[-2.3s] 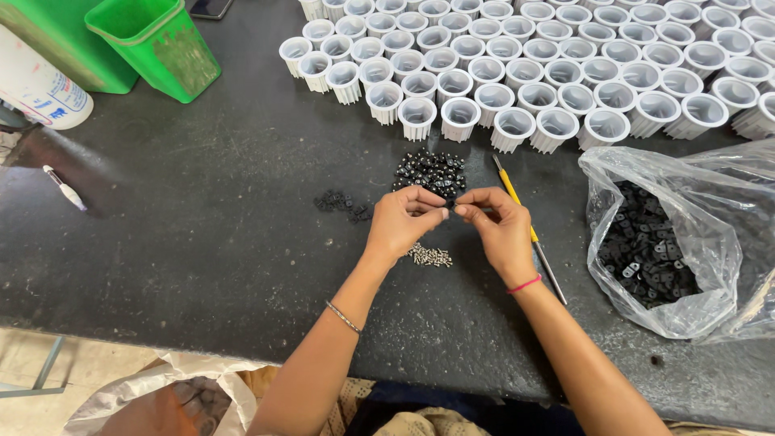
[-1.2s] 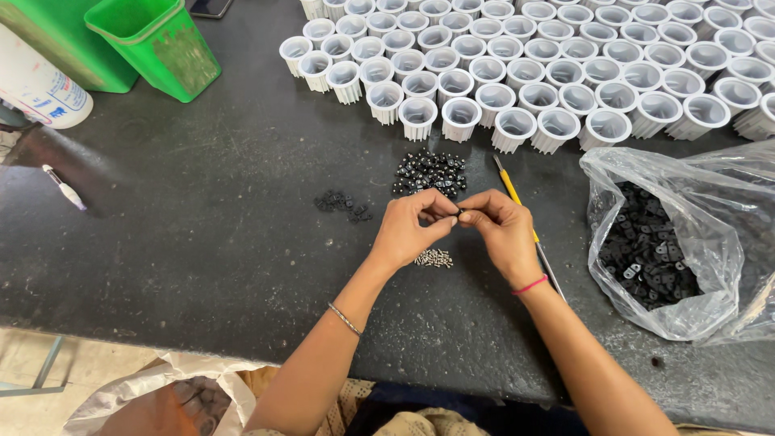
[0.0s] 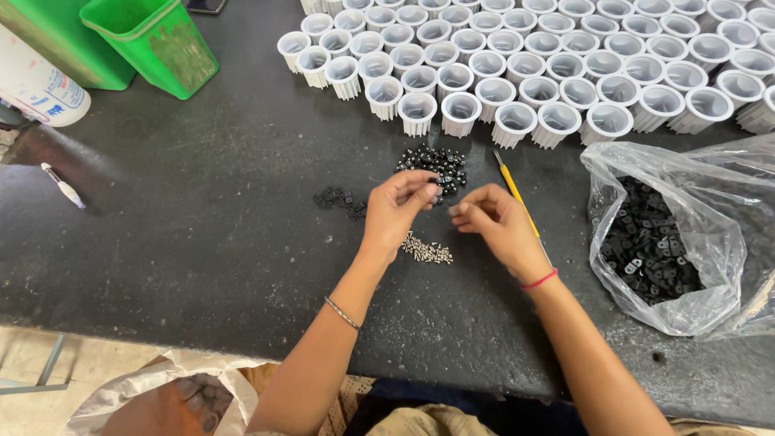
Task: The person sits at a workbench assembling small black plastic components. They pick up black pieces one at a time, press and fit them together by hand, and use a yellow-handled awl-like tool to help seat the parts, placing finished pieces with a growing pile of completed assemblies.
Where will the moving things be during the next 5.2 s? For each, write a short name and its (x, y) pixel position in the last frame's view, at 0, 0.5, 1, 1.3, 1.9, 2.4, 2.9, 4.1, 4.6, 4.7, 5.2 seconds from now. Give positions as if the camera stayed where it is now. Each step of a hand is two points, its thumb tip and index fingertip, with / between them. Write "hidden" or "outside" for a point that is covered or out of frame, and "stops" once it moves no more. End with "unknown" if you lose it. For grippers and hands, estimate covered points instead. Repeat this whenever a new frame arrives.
yellow-handled metal tool: (529, 223) (529, 223) (529, 223) (529, 223) (529, 223) (529, 223) (529, 223) (506, 222) stops
small black plastic piece: (436, 183) (453, 197) (457, 199) (458, 202) (463, 209) (461, 207) (465, 211) (423, 176) (422, 181) (422, 181) (416, 184)
tiny silver metal pin: (451, 212) (464, 200) (460, 202) (459, 204) hidden hidden hidden hidden hidden hidden hidden
left hand: (432, 188)/(434, 177) (449, 203)/(447, 198) (451, 206)/(450, 200) (454, 210)/(451, 203) (455, 212)/(454, 204) (459, 210)/(454, 207) (462, 215)/(458, 211) (415, 181)/(421, 167) (414, 181)/(420, 172) stops
right hand: (462, 207)/(461, 208) (471, 200)/(472, 192) (468, 204)/(468, 197) (466, 206)/(468, 200) (469, 211)/(464, 204) (469, 212)/(466, 203) (469, 211)/(471, 210) (473, 198)/(476, 189) (463, 207)/(468, 198) stops

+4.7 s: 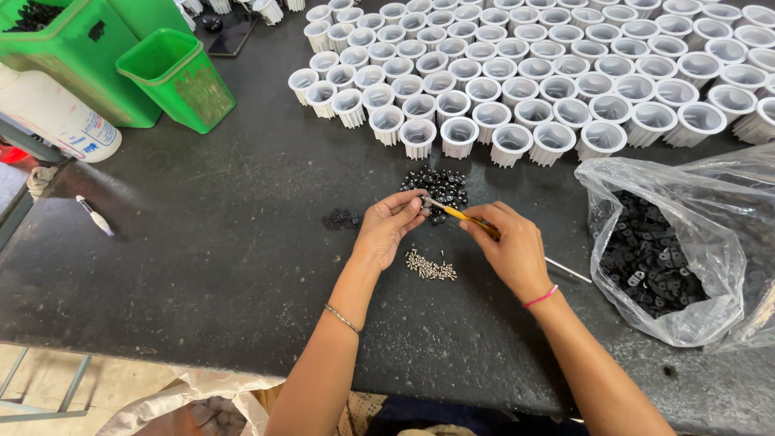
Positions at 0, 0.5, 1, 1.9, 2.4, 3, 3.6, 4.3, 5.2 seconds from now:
yellow-handled metal tool: (505, 239) (500, 240) (498, 248) (502, 244) (506, 238) (507, 240) (505, 242) (505, 240) (537, 242)
left hand: (417, 202)/(423, 193) (417, 206)/(420, 197) (419, 209)/(421, 199) (421, 209)/(424, 199) (424, 210)/(428, 201) (425, 211)/(428, 202) (425, 211)/(427, 201) (422, 211)/(426, 201) (398, 190)/(403, 167)
right hand: (463, 226)/(468, 216) (461, 228)/(466, 220) (456, 234)/(469, 221) (470, 226)/(470, 224) (474, 224)/(473, 219) (477, 224)/(475, 222) (474, 226)/(470, 223) (461, 233)/(475, 219) (509, 211)/(511, 200)

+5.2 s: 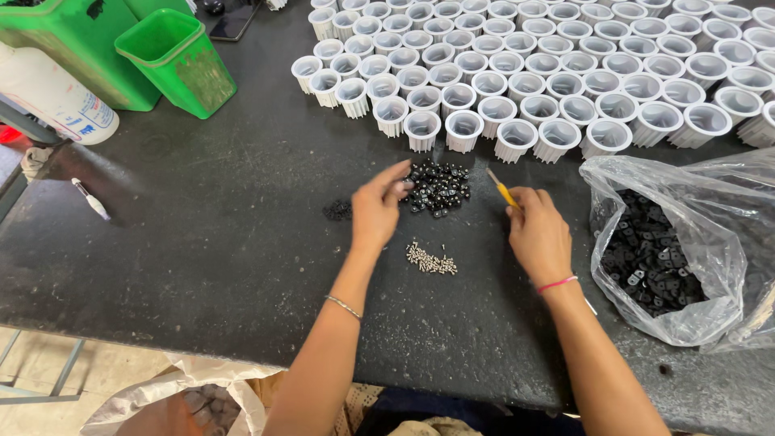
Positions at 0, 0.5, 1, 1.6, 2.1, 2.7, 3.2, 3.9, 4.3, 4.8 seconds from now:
yellow-handled metal tool: (539, 239) (547, 246) stops
small black plastic piece: hidden hidden hidden hidden hidden (387, 222) (391, 222) (433, 213) (451, 216) (456, 219)
tiny silver metal pin: (443, 246) (443, 246) (443, 246) (443, 246) (443, 246) (443, 246) (444, 247) (450, 223) (453, 219) hidden
left hand: (400, 182)/(406, 159) (348, 204)/(346, 196) (378, 202)/(373, 193) (367, 197)/(366, 191) (378, 228)/(376, 211) (376, 207)/(376, 201) (393, 227)/(388, 218) (428, 214)/(432, 197) (445, 222)/(446, 212) (449, 225)/(449, 217)
right hand: (512, 207)/(514, 195) (519, 212)/(527, 182) (461, 233)/(457, 224) (463, 231)/(460, 223) (456, 237)/(453, 228) (450, 244)/(446, 234) (449, 250)/(444, 241) (456, 229)/(458, 221) (458, 222)/(467, 215) (462, 220)/(469, 212)

